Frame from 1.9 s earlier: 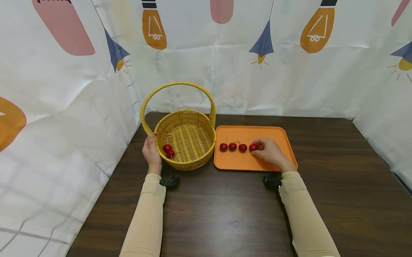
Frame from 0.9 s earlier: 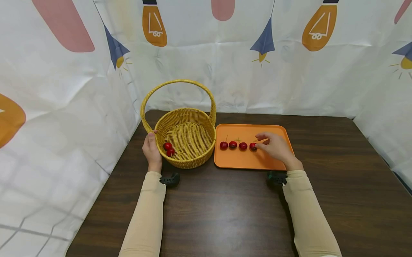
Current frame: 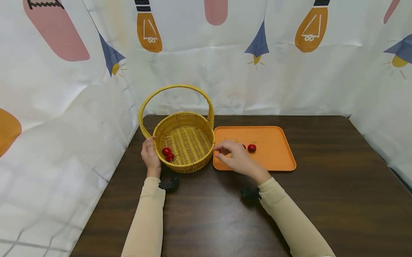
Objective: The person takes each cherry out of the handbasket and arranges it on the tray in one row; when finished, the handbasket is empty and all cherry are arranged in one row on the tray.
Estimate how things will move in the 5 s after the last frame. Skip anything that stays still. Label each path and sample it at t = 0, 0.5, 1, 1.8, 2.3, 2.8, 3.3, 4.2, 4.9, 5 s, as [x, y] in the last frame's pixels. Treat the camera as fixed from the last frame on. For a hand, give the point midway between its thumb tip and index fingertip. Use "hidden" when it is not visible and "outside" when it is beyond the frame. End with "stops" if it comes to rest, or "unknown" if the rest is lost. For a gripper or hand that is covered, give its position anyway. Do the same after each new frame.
red cherry: [170, 157] [170, 157] [170, 157] [171, 159] [173, 158] [180, 153] [188, 148] [219, 139] [245, 137] [250, 136]
right hand: [208, 153] [181, 152] [167, 154] [165, 160] [165, 163] [170, 156] [178, 151] [207, 140] [236, 138] [241, 136]

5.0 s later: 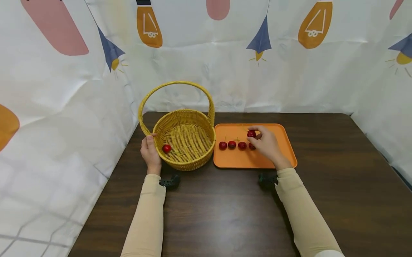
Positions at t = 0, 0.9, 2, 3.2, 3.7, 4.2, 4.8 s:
red cherry: [251, 133] [265, 141] [264, 145] stops
right hand: [242, 134] [259, 142] [256, 147] [262, 133] [243, 134] [234, 136] [195, 138]

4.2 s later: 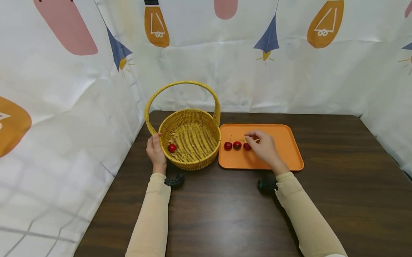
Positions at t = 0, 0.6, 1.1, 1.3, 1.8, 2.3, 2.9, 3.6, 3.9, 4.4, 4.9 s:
red cherry: [172, 148] [172, 148] [172, 148] [172, 148] [172, 148] [174, 154] [178, 149] [192, 138] [203, 139] [240, 140] [264, 137]
right hand: [240, 136] [201, 138] [178, 141] [173, 144] [165, 149] [164, 156] [168, 155] [181, 140] [192, 141] [228, 140] [257, 136]

